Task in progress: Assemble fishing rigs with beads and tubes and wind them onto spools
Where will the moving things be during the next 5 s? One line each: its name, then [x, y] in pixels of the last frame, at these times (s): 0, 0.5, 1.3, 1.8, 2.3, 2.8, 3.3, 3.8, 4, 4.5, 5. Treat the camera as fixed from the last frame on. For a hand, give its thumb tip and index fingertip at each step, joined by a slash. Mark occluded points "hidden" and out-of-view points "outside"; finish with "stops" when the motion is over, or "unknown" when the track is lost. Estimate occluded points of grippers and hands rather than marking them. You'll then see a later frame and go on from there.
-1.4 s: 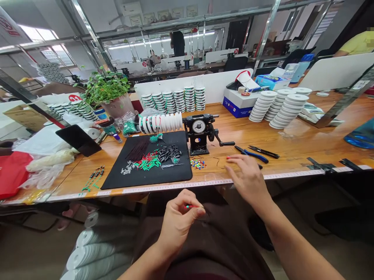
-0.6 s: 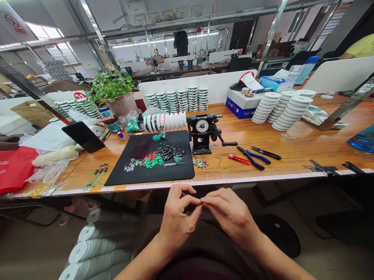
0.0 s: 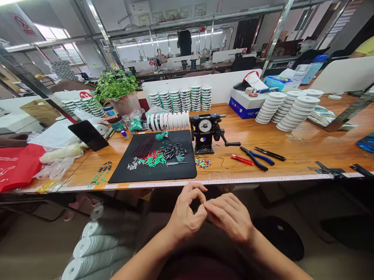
fishing rig line with green and black tubes: [204, 204] [209, 200] [208, 200] [202, 199] [187, 197] [172, 195] [172, 178] [176, 171] [176, 169] [172, 163] [167, 115]
left hand: [202, 206]/[203, 206] [207, 203]/[206, 204] [206, 201]/[207, 202] [204, 204]/[205, 207] [188, 202]/[189, 202] [172, 199]/[173, 200] [173, 183]/[174, 185] [178, 175]/[178, 178] [177, 174]/[177, 177] [174, 167]/[174, 169] [166, 119]/[167, 120]
right hand: [210, 210]/[206, 206] [216, 201]/[213, 199] [211, 203]/[213, 206] [202, 202]/[204, 206] [171, 168]/[173, 168] [168, 165]/[170, 169] [179, 166]/[176, 163] [175, 168]/[178, 169] [176, 164]/[179, 165] [175, 160]/[173, 162] [170, 112]/[168, 114]

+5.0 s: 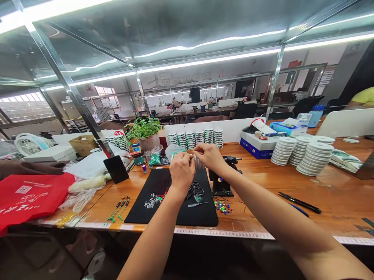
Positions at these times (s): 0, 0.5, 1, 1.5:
fishing rig line with green and black tubes: [192, 154] [191, 151] [190, 152] [181, 176]
left hand: [192, 158]/[192, 158] [192, 157]/[192, 157] [193, 159]/[192, 158] [183, 177]/[183, 178]
right hand: [195, 152]/[194, 153] [193, 150]/[193, 151] [190, 150]/[192, 152] [251, 180]/[249, 179]

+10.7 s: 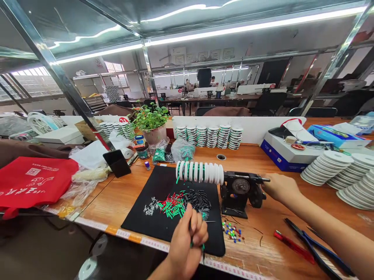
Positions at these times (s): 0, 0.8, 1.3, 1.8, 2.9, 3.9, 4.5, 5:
fishing rig line with green and black tubes: [196, 229] [194, 184] [187, 182] [195, 167] [193, 168] [197, 164] [199, 166] [201, 166]
black winder crank handle: hidden [264, 198] [264, 200] [265, 205] hidden [272, 212] stops
left hand: [189, 206]/[191, 231] [194, 176]/[202, 194] [190, 187]/[192, 196] [188, 169]/[195, 167] [192, 160]/[195, 158] [192, 165]/[197, 164] [195, 164]/[197, 167] [198, 167]/[196, 167]

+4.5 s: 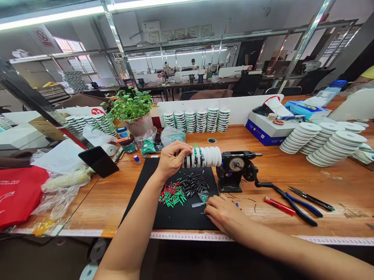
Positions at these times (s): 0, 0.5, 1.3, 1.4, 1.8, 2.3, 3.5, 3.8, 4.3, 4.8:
fishing rig line with green and black tubes: [195, 152] [196, 152] [198, 152] [197, 151] [196, 150] [199, 149] [195, 152] [192, 153] [190, 155] [184, 155]
row of white spools on a spindle: [199, 157] [197, 157] [200, 157] [200, 157] [196, 158] [197, 154] [202, 154] [200, 156] [194, 160] [187, 161]
left hand: [191, 151]/[193, 154] [194, 153]/[192, 154] [193, 153]/[196, 150] [193, 153]/[196, 152] [190, 152]/[196, 153] [190, 148]/[195, 148] [188, 145]/[193, 152] [187, 144]/[192, 153] [184, 141]/[192, 152] [184, 142]/[192, 154]
right hand: [208, 211]/[210, 216] [200, 161]/[202, 162] [210, 215]/[210, 220] [211, 211]/[211, 213] [200, 157]/[201, 155] [207, 172]/[209, 175] [235, 209]/[236, 213] [241, 201]/[239, 204] [200, 154]/[198, 155] [193, 159]/[193, 163]

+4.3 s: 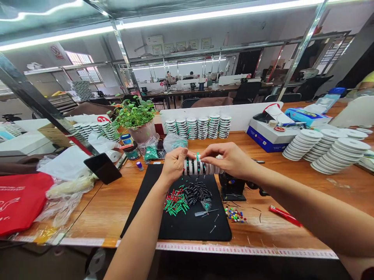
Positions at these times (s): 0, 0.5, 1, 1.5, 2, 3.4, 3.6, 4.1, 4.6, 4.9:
fishing rig line with green and black tubes: [193, 162] [188, 162] [188, 164] [189, 165] [189, 163] [198, 162] [198, 161] [200, 157] [199, 163] [199, 163]
row of white spools on a spindle: [198, 166] [191, 167] [190, 168] [191, 166] [191, 165] [201, 164] [201, 164] [203, 162] stops
left hand: [188, 148]/[195, 159] [187, 149]/[195, 161] [187, 149]/[195, 160] [188, 145]/[197, 153] [188, 145]/[197, 153] [196, 171]/[202, 166] [199, 172]/[201, 169] [196, 171]/[207, 166] [201, 151]/[205, 153] [204, 148]/[206, 152]
right hand: [203, 161]/[202, 162] [197, 166]/[197, 169] [194, 166]/[197, 169] [192, 165]/[199, 166] [192, 169]/[199, 169] [211, 173]/[204, 159] [212, 172]/[205, 159] [212, 172]/[206, 160] [221, 161]/[219, 153] [252, 205]/[250, 209]

